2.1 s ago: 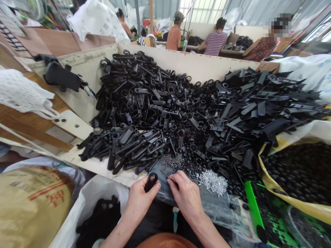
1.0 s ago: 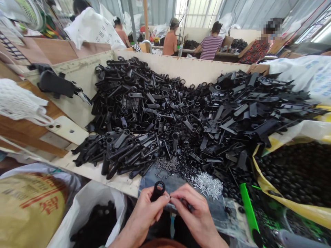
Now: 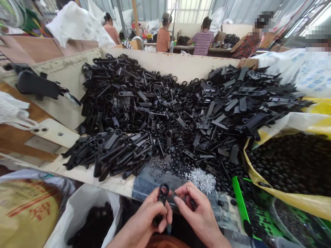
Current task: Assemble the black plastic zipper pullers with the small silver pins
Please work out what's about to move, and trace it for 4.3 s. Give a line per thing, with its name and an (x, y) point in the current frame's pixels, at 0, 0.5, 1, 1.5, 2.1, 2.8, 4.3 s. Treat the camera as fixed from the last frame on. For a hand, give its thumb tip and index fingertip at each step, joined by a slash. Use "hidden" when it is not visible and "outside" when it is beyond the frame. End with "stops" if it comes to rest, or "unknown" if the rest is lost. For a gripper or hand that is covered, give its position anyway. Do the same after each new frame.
black plastic puller with ring end: (161, 200) (164, 196) (162, 194) (159, 194) (159, 195) hidden (154, 189)
thin metal pick tool: hidden hidden hidden (166, 199) (164, 200) (174, 199) (186, 135)
left hand: (167, 210)/(171, 195) (169, 208)/(171, 192) (166, 194)/(168, 201) (163, 193)/(165, 197) (164, 193)/(165, 200) unknown
right hand: (176, 196)/(175, 198) (170, 197)/(168, 200) (172, 202)/(163, 198) (183, 208)/(167, 196) (174, 207)/(165, 202) (184, 205)/(175, 202) (185, 138)/(182, 131)

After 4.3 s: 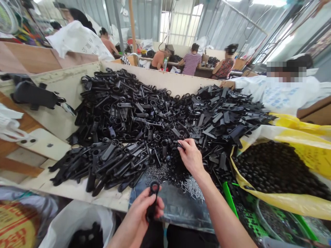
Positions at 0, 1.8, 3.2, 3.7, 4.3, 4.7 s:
black plastic puller with ring end: (153, 200) (148, 198) (159, 190) (160, 191) (160, 192) (169, 202)
flat black plastic puller piece: hidden (193, 147) (168, 202) (167, 203) (166, 202) (171, 210)
thin metal pick tool: (182, 145) hidden (184, 200) (184, 200) (181, 197) (180, 195)
left hand: (157, 193)/(159, 188) (156, 193)/(154, 187) (166, 189)/(166, 185) (166, 188)/(165, 184) (165, 191)/(166, 190) (171, 207)/(171, 199)
right hand: (181, 147)/(177, 141) (194, 150)/(193, 151) (171, 202)/(166, 198) (170, 201)/(166, 198) (171, 197)/(170, 202) (169, 200)/(168, 202)

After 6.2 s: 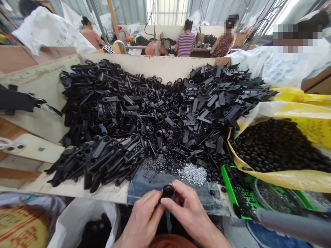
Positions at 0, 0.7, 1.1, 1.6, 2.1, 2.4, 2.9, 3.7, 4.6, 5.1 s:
black plastic puller with ring end: (167, 194) (172, 202) (172, 210) (167, 201) (168, 191) (171, 198) (169, 211) (164, 204) (157, 200) (156, 201)
thin metal pick tool: hidden hidden hidden hidden (176, 185) hidden hidden (174, 193) hidden hidden
left hand: (163, 200)/(165, 208) (166, 213)/(167, 206) (173, 221)/(178, 196) (169, 213)/(169, 185) (168, 204)/(169, 207) (161, 213)/(156, 183) (172, 218)/(176, 198) (169, 217)/(170, 189) (167, 204)/(163, 187) (152, 188)/(155, 176)
right hand: (163, 197)/(171, 203) (168, 203)/(174, 212) (168, 215)/(165, 215) (166, 206)/(168, 207) (160, 199)/(159, 197) (160, 206)/(161, 207) (164, 218)/(165, 226) (162, 210)/(158, 209) (152, 205)/(153, 205) (150, 199)/(153, 184)

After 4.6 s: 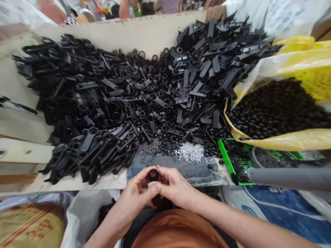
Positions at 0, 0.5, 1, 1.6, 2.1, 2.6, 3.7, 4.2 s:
black plastic puller with ring end: (154, 181) (153, 182) (158, 176) (166, 187) (163, 188) (163, 183) (168, 194) (171, 192)
flat black plastic puller piece: hidden (155, 187) hidden hidden (164, 188) hidden (170, 197) (172, 195)
thin metal pick tool: hidden hidden (160, 166) (166, 168) (172, 169) (170, 169) (179, 182) hidden
left hand: (163, 183)/(160, 168) (146, 171)/(152, 159) (158, 185)/(165, 173) (168, 203)/(173, 185) (165, 191)/(170, 198) (162, 184)/(169, 188) (165, 188)/(162, 176) (170, 193)/(167, 194)
right hand: (149, 186)/(150, 186) (147, 181)/(148, 167) (148, 184)/(149, 171) (158, 194)/(157, 185) (160, 177)/(160, 176) (162, 176)/(160, 175) (172, 189)/(170, 191) (169, 193)/(171, 197)

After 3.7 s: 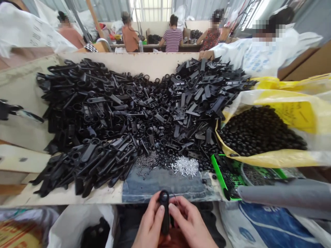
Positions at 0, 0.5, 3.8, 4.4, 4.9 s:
black plastic puller with ring end: (164, 211) (167, 210) (172, 208) hidden hidden
left hand: (162, 204)/(159, 192) (166, 210)/(163, 212) (175, 211)/(179, 204) (180, 213)/(188, 212) (178, 216)/(186, 217)
right hand: (168, 205)/(166, 208) (165, 209)/(166, 216) (169, 173)/(165, 167) (163, 176)/(160, 170) (164, 176)/(159, 170)

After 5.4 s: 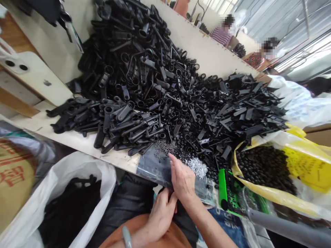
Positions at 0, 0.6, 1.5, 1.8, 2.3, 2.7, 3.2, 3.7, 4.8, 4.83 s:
black plastic puller with ring end: hidden hidden (176, 179) (186, 179) (185, 177) (184, 176) (179, 175) (179, 177) (177, 173) (177, 173)
flat black plastic puller piece: hidden hidden (177, 181) (187, 182) (186, 179) (187, 179) (187, 174) (187, 176) (180, 177) (180, 177)
left hand: (179, 190)/(177, 201) (177, 204)/(179, 205) (179, 190)/(177, 185) (191, 190)/(183, 188) (197, 182)/(184, 178) (196, 182)/(181, 177) (189, 180)/(173, 166) (187, 176)/(180, 174) (182, 176)/(176, 168) (182, 176)/(176, 168)
right hand: (174, 163)/(169, 155) (175, 166)/(166, 159) (197, 180)/(190, 170) (194, 179)/(182, 169) (190, 175)/(187, 158) (191, 189)/(185, 173) (202, 181)/(184, 175) (200, 182)/(181, 175) (179, 190)/(180, 178) (179, 190)/(180, 178)

